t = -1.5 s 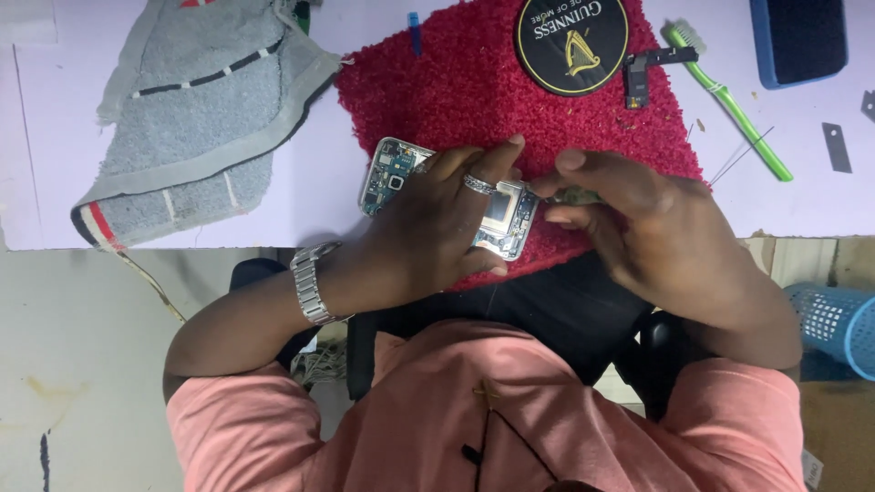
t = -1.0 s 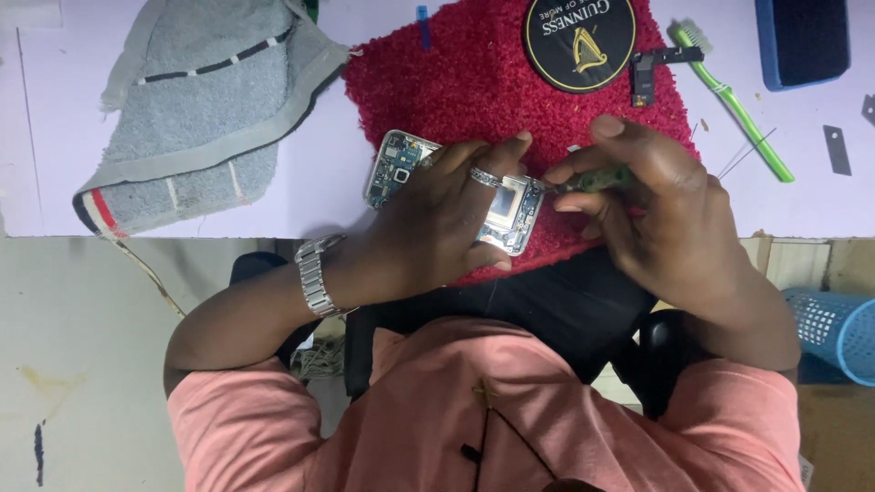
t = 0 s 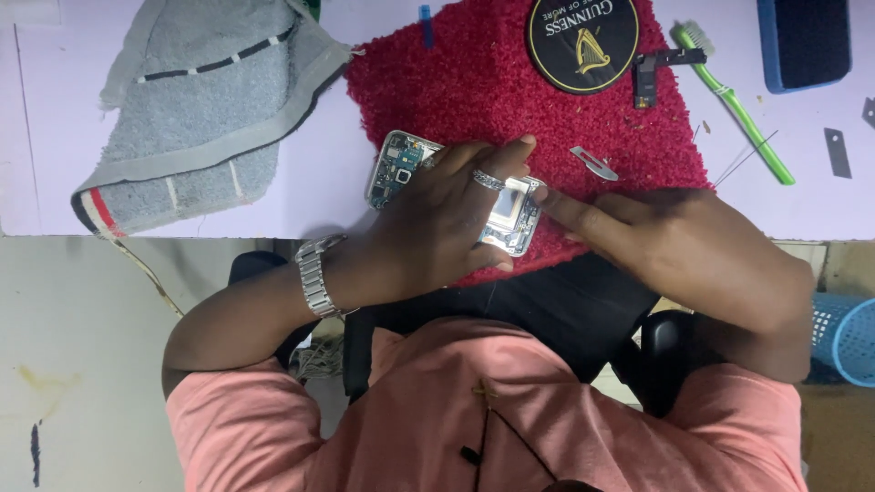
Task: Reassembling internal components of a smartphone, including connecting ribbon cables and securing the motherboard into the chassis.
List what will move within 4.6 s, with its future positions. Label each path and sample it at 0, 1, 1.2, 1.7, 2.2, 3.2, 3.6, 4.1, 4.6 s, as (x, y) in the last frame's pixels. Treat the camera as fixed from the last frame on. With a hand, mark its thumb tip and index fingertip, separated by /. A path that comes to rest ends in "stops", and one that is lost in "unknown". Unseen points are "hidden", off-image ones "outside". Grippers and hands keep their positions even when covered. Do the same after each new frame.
green and black screwdriver: hidden hidden hidden hidden hidden hidden (710, 75) (757, 91) (735, 133)
black L-shaped speaker module: (651, 68) (651, 68) (651, 68) (651, 68) (651, 68) (648, 79) (653, 84) (672, 85) (641, 129)
right hand: (631, 241)/(552, 200) (595, 240)/(540, 205) (607, 244)/(545, 203) (580, 243)/(559, 216) (598, 243)/(546, 219) (684, 78)/(669, 53) (683, 83)/(681, 67) (685, 95)/(701, 86) (656, 137)/(662, 135)

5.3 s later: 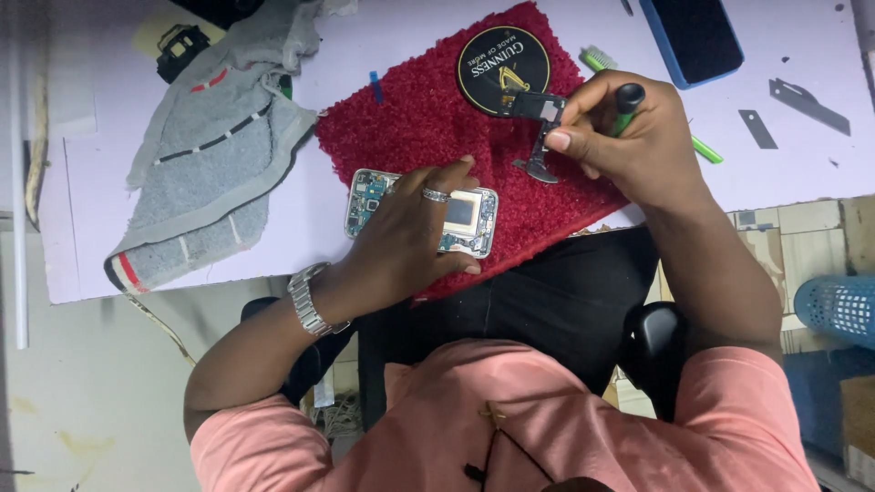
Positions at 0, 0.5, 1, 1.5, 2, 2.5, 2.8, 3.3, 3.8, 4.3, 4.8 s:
opened smartphone chassis: (421, 213) (421, 212) (422, 211) (421, 210) (429, 212) (431, 228) (431, 227) (439, 185) (425, 177) (442, 186) (433, 189)
green and black screwdriver: (622, 118) (570, 191) (560, 173) (558, 158) (573, 182) (585, 219) (582, 216) (601, 185) (567, 211) (625, 254) (538, 310)
black L-shaped speaker module: (545, 116) (515, 170) (512, 151) (511, 146) (498, 136) stops
left hand: (477, 273)/(468, 163) (480, 268)/(468, 168) (474, 269)/(468, 167) (473, 273)/(462, 161) (486, 239)/(429, 151) (489, 234)/(418, 176) (487, 236)/(421, 174) (496, 280)/(381, 185) (425, 184)/(436, 129) (442, 193)/(464, 151) (436, 196)/(469, 151)
right hand: (545, 137)/(562, 125) (524, 156)/(541, 171) (536, 136)/(548, 154) (533, 134)/(536, 137) (530, 156)/(538, 140) (529, 228)/(503, 171) (527, 225)/(500, 173) (540, 192)/(535, 151) (523, 223)/(520, 185) (602, 267)/(592, 228) (508, 313)/(511, 292)

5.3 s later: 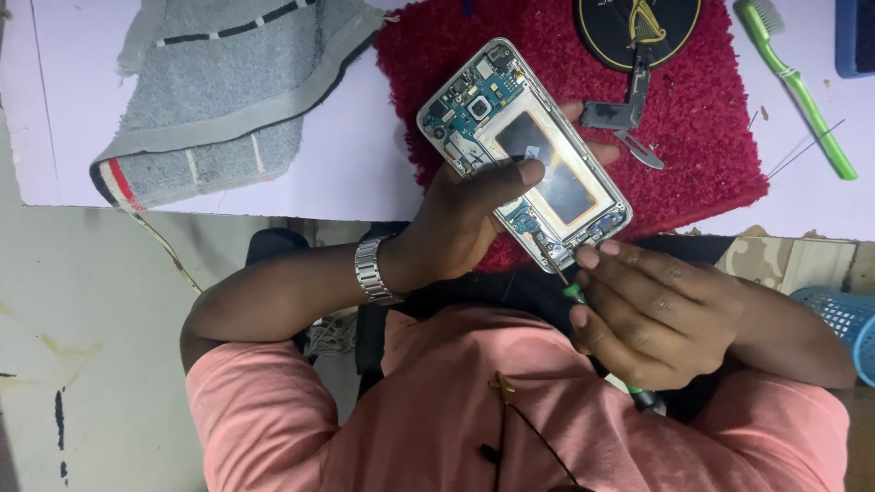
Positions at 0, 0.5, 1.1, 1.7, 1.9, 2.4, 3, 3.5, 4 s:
opened smartphone chassis: (525, 154) (524, 155) (523, 158) (522, 163) (522, 164) (518, 171) (515, 170) (531, 167) (553, 136)
green and black screwdriver: (607, 331) (585, 321) (582, 317) (639, 366) (637, 364) (638, 357) (628, 357) (692, 191) (720, 171)
left hand: (539, 171)/(578, 112) (534, 161)/(575, 110) (536, 186)/(573, 121) (534, 197)/(565, 126) (547, 199)/(575, 141) (528, 202)/(529, 189) (524, 201)/(521, 205) (482, 175)/(533, 101) (518, 169)/(524, 111)
right hand: (576, 312)/(586, 310) (564, 313)/(572, 307) (570, 312)/(567, 307) (630, 368)/(638, 362) (629, 349)/(639, 363) (620, 367)/(628, 348) (614, 349)/(619, 346) (629, 241)/(629, 214) (679, 177)/(676, 140)

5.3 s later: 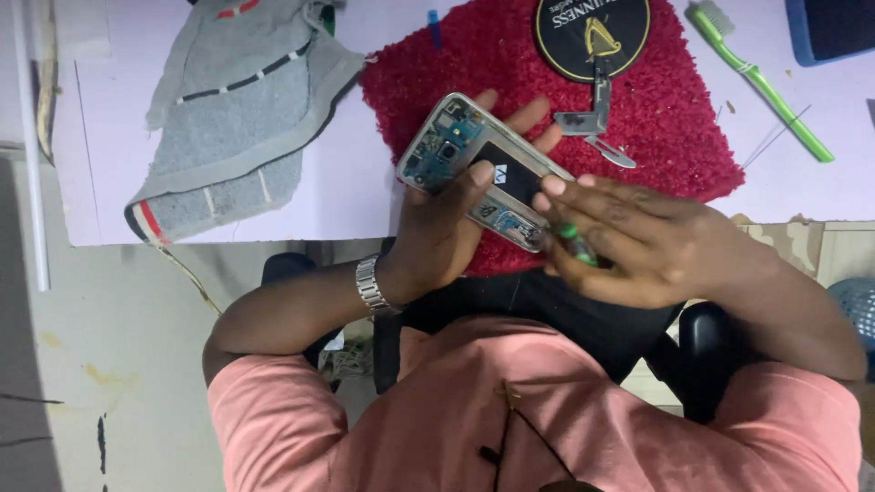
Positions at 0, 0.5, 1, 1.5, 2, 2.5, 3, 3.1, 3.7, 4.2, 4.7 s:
opened smartphone chassis: (489, 172) (499, 177) (503, 177) (502, 171) (499, 170) (497, 169) (556, 209) (559, 222) (529, 212) (511, 198) (510, 201)
green and black screwdriver: (574, 243) (633, 271) (629, 295) (618, 297) (621, 301) (697, 202) (696, 150) (693, 170) (706, 60) (734, 48) (751, 64)
black L-shaped speaker module: (593, 113) (593, 113) (593, 113) (593, 113) (593, 113) (593, 113) (593, 113) (593, 113) (602, 112) (600, 120) (618, 141)
left hand: (485, 173)/(495, 93) (500, 177)/(515, 101) (503, 176)/(518, 102) (499, 171)/(514, 98) (480, 161)/(515, 100) (474, 160)/(496, 99) (484, 174)/(385, 72) (548, 278)/(565, 162) (522, 282)/(555, 156) (528, 252)/(529, 128) (525, 258)/(530, 130)
right hand: (541, 258)/(550, 245) (587, 296)/(606, 277) (628, 357)/(606, 286) (613, 351)/(593, 285) (605, 298)/(597, 302) (576, 235)/(583, 201) (600, 275)/(607, 169) (577, 285)/(589, 185) (601, 143)/(625, 88) (600, 136)/(635, 73) (629, 131)/(685, 94)

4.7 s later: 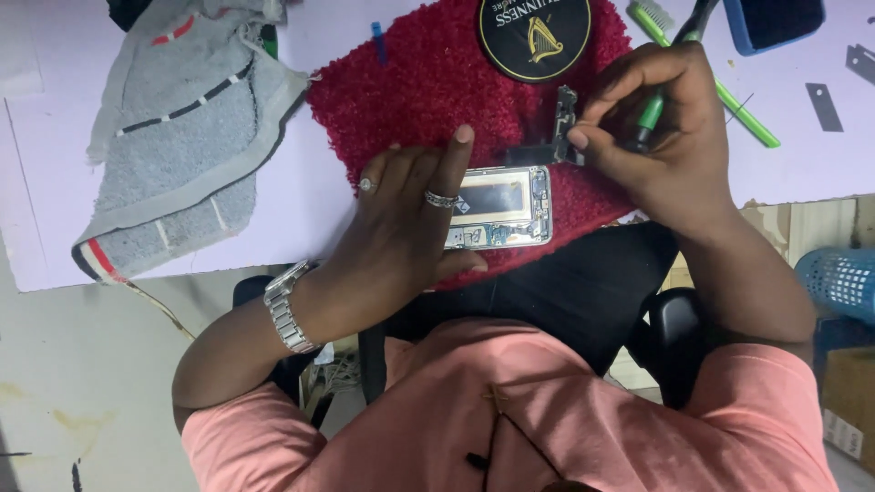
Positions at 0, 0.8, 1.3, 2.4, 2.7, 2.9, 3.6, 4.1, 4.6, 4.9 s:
opened smartphone chassis: (459, 209) (461, 210) (467, 208) (467, 206) (471, 207) (474, 204) stops
green and black screwdriver: (677, 57) (732, 56) (702, 57) (667, 71) (656, 71) (630, 77) (577, 203) (564, 174) (637, 150) (608, 146)
black L-shaped speaker module: (558, 142) (523, 204) (535, 223) (540, 204) (542, 204) (546, 202) (521, 217) (528, 207) (543, 208) (533, 211)
left hand: (484, 264)/(465, 139) (492, 230)/(486, 170) (501, 248)/(520, 195) (529, 269)/(557, 244) (522, 259)/(546, 237) (531, 264)/(552, 247) (479, 246)/(483, 152) stops
right hand: (570, 130)/(617, 92) (616, 115)/(665, 94) (590, 108)/(633, 90) (556, 139)/(582, 122) (550, 147)/(572, 123) (547, 168)/(558, 139) (559, 252)/(530, 252) (526, 241)/(508, 221) (539, 232)/(549, 216) (534, 225)/(540, 203)

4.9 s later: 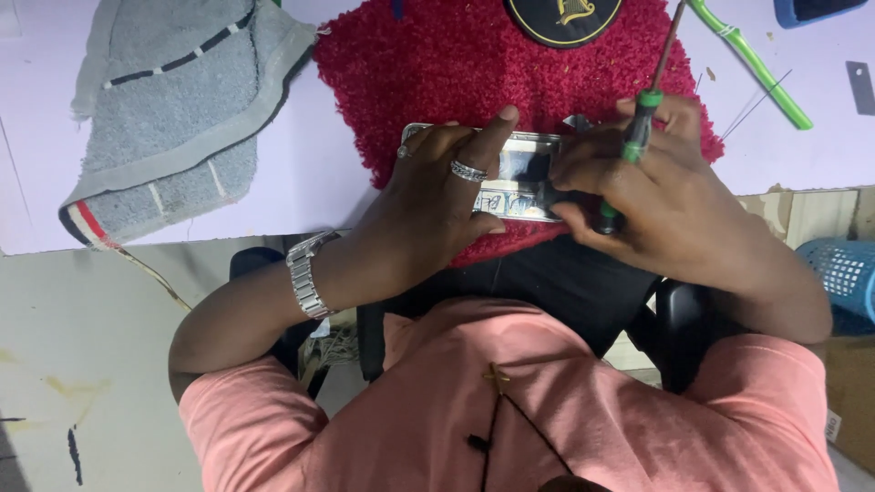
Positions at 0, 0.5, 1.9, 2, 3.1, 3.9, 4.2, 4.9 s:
opened smartphone chassis: (489, 172) (489, 172) (489, 171) (487, 170) (501, 103) (517, 120) (520, 125) (530, 135)
green and black screwdriver: (641, 120) (647, 116) (667, 98) (648, 115) (739, 196) (716, 187) (653, 217) (631, 233)
black L-shaped speaker module: (554, 189) (550, 188) (586, 136) (587, 136) (594, 129) stops
left hand: (493, 226)/(509, 116) (493, 227)/(508, 114) (488, 231)/(506, 116) (487, 225)/(503, 117) (504, 192)/(459, 90) (500, 192)/(482, 86) (499, 192)/(486, 95) (503, 219)/(506, 123)
right hand: (554, 203)/(563, 180) (556, 201)/(568, 178) (560, 206)/(575, 144) (553, 227)/(555, 145) (492, 190)/(655, 152) (714, 216)/(713, 163) (594, 219)/(610, 196) (577, 228)/(591, 209)

